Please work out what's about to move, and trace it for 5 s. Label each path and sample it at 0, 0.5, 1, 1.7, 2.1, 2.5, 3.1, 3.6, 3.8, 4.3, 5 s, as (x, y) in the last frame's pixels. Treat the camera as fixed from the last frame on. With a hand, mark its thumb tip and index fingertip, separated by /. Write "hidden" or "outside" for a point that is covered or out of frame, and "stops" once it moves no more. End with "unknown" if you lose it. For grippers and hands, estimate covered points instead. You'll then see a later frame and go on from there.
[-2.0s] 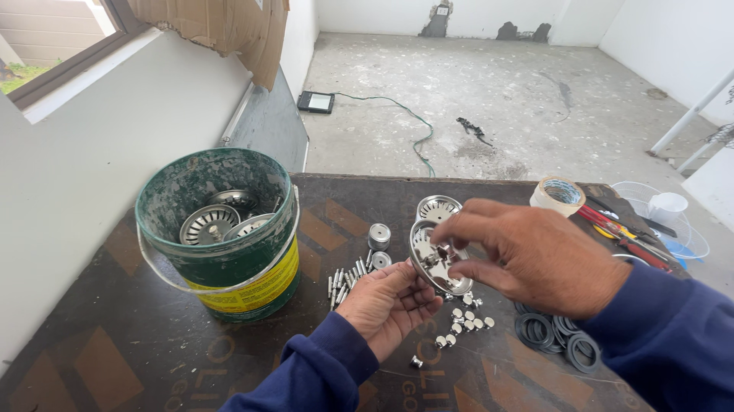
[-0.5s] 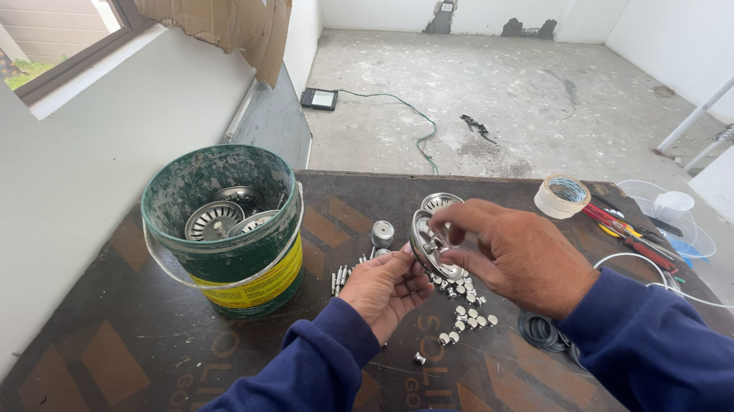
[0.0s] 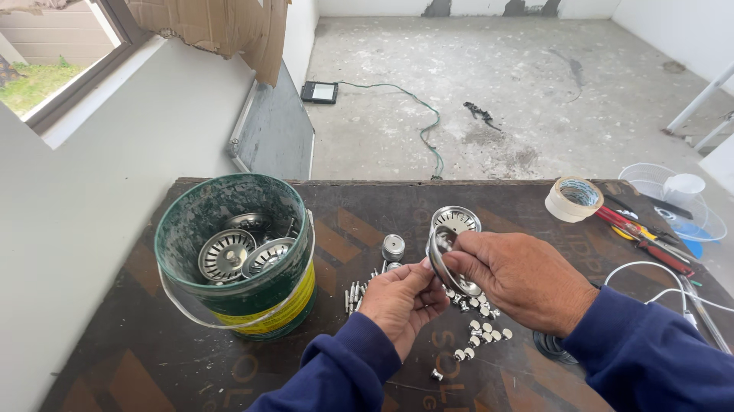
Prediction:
steel sink strainer with stem and seal: (452, 261) (453, 266) (434, 259) (411, 244) (263, 210) (263, 232) stops
slotted steel strainer basket: (456, 223) (456, 223) (456, 223) (456, 223) (456, 223) (456, 223) (464, 221) (434, 260) (444, 283) (419, 297) (445, 295)
black rubber ring: hidden hidden hidden hidden hidden hidden hidden hidden hidden (564, 295) (448, 287)
left hand: (425, 262)/(433, 274) (426, 264)/(437, 301) (413, 263)/(418, 285) (389, 247)/(378, 245) (244, 205)/(229, 210) (252, 219)/(238, 222) (397, 217)/(402, 211) (401, 225)/(423, 234) (419, 250)/(436, 247) (380, 268)/(419, 263) (400, 268)/(443, 256)
right hand: (449, 264)/(457, 260) (466, 281)/(454, 259) (437, 258)/(431, 259) (463, 264)/(465, 295) (470, 288)/(480, 303) (469, 308)/(470, 314) (475, 246)/(465, 233) (465, 246)/(448, 254) (488, 275)/(486, 285) (556, 304)/(564, 296) (451, 316)/(442, 246)

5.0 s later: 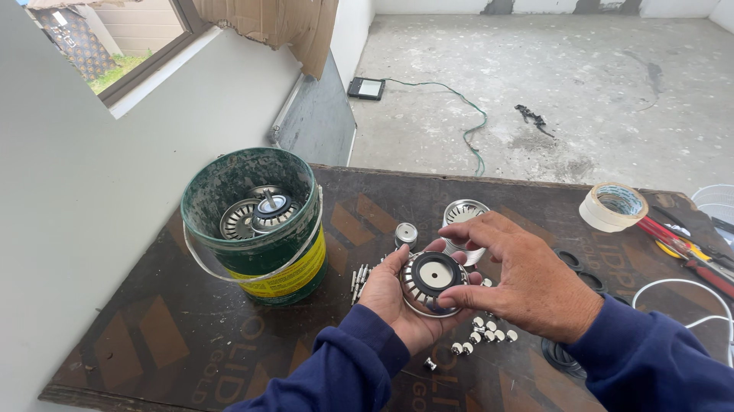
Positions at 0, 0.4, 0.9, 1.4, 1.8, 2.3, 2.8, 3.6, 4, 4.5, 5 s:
slotted steel strainer basket: (434, 282) (421, 294) (348, 319) (374, 295) (403, 277) (412, 284) (416, 286) (345, 292) (329, 300) (403, 281) (447, 279)
black rubber ring: (435, 274) (423, 283) (357, 305) (381, 289) (406, 271) (417, 272) (419, 276) (351, 285) (342, 293) (404, 278) (444, 275)
round steel washer disc: hidden hidden (428, 298) (438, 312) (425, 237) (412, 275) (418, 278) (344, 285) (329, 292) (403, 274) (447, 272)
threaded metal pin: hidden hidden hidden hidden hidden hidden hidden hidden hidden (513, 293) (472, 256)
left hand: (401, 256)/(444, 248) (392, 260)/(435, 253) (323, 284)/(361, 272) (346, 267)/(384, 258) (371, 247)/(412, 241) (384, 250)/(439, 250) (384, 250)/(440, 248) (318, 261)/(352, 251) (307, 272)/(342, 260) (371, 255)/(410, 246) (410, 251)/(452, 246)
right hand: (433, 300)/(434, 234) (426, 302)/(424, 251) (432, 309)/(434, 286) (440, 323)/(447, 299) (426, 261)/(424, 223) (415, 295)/(407, 251) (421, 309)/(406, 251) (422, 279)/(422, 273) (406, 299)/(414, 294) (514, 292)/(505, 277) (474, 245)/(458, 253)

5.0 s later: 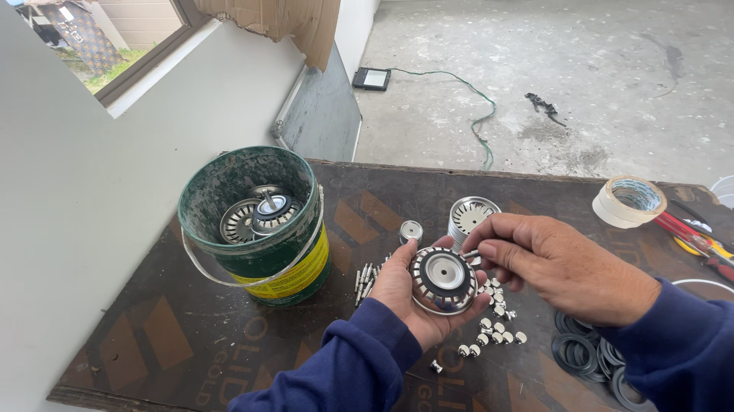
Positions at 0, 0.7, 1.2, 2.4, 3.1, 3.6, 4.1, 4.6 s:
slotted steel strainer basket: (443, 280) (445, 288) (500, 245) (471, 236) (435, 250) (460, 254) (459, 266) (455, 277)
threaded metal pin: (471, 254) (457, 278) hidden (466, 244) (424, 256) hidden hidden hidden
small chrome knob: hidden hidden hidden hidden (478, 221) (456, 258) (456, 265) (453, 278)
left hand: (409, 248)/(452, 243) (413, 249)/(458, 253) (509, 237)/(490, 200) (445, 258)/(452, 260) (402, 259)/(415, 267) (423, 259)/(435, 274) (422, 270)/(434, 286) (422, 278)/(434, 296)
right hand: (473, 244)/(458, 251) (455, 281)/(448, 260) (493, 269)/(486, 261) (474, 306)/(466, 280) (486, 242)/(477, 220) (467, 272)/(449, 243) (449, 277)/(462, 262) (463, 288)/(444, 269)

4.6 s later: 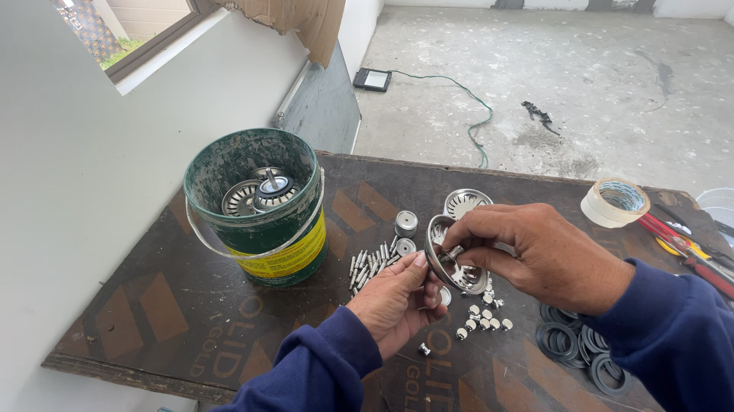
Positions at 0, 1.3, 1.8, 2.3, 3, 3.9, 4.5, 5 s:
slotted steel strainer basket: (455, 255) (482, 238) (481, 233) (478, 239) (456, 236) (461, 235) (472, 231) (487, 266)
small chrome knob: (454, 252) hidden (480, 230) (474, 235) hidden hidden (469, 222) hidden
left hand: (423, 256)/(434, 273) (449, 233)/(459, 255) (448, 231)/(458, 252) (443, 235)/(454, 254) (417, 243)/(430, 262) (425, 233)/(433, 254) (442, 227)/(446, 250) (465, 258)/(473, 278)
right hand: (464, 261)/(446, 243) (481, 240)/(485, 228) (492, 222)/(493, 217) (465, 241)/(464, 226) (448, 245)/(447, 235) (454, 232)/(451, 218) (475, 234)/(470, 218) (494, 267)/(484, 250)

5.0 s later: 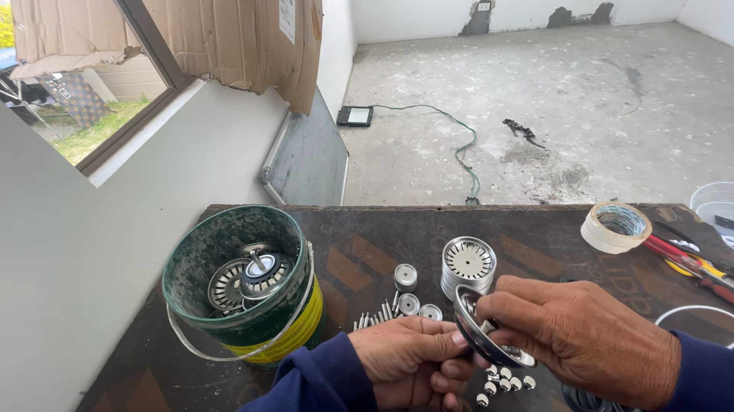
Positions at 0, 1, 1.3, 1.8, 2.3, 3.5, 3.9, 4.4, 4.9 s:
slotted steel strainer basket: (490, 327) (487, 327) (489, 347) (462, 322) (235, 218) (225, 281) stops
slotted steel strainer basket: (469, 259) (469, 259) (469, 259) (469, 259) (469, 259) (472, 255) (470, 253) (456, 269) (422, 332)
left hand: (465, 334)/(477, 358) (470, 328)/(475, 351) (468, 349)/(481, 375) (437, 326)/(427, 321) (234, 230)/(216, 229) (441, 365)/(453, 343) (445, 331)/(434, 298) (460, 271)/(446, 251) (382, 300)/(429, 292)
right hand: (498, 340)/(484, 319) (499, 345)/(491, 330) (495, 353)/(494, 349) (467, 307)/(464, 349) (468, 357)/(472, 371) (490, 248)/(507, 257) (494, 254)/(506, 260) (516, 255)/(521, 267) (578, 307)/(588, 306)

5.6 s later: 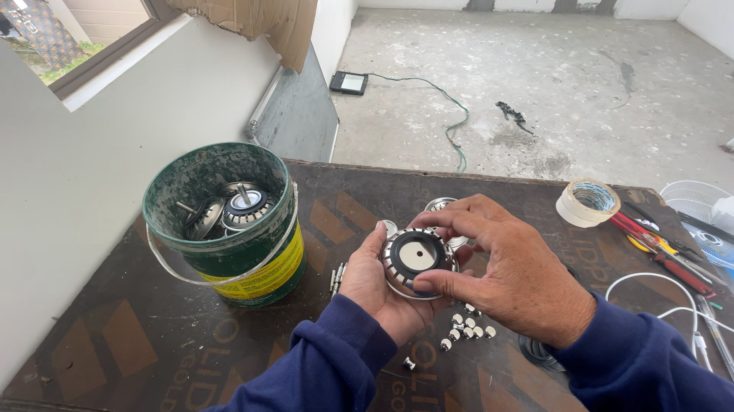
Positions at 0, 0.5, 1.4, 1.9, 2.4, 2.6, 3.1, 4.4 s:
slotted steel strainer basket: (417, 262) (412, 267) (345, 285) (396, 268) (420, 256) (423, 257) (428, 260) (328, 276)
black rubber ring: (419, 254) (412, 256) (344, 277) (393, 259) (420, 244) (421, 245) (433, 251) (326, 267)
round steel washer disc: hidden hidden hidden (447, 223) (429, 237) (426, 243) (434, 251) (325, 267)
left hand: (377, 233)/(438, 224) (371, 234)/(425, 223) (300, 258)/(347, 238) (355, 234)/(403, 225) (381, 223)/(433, 212) (382, 220)/(436, 211) (386, 220)/(442, 214) (287, 243)/(332, 230)
right hand: (422, 286)/(417, 224) (437, 263)/(441, 215) (429, 324)/(416, 304) (474, 238)/(457, 225) (448, 264)/(435, 242) (445, 283)/(430, 237) (434, 284)/(442, 190) (465, 284)/(463, 276)

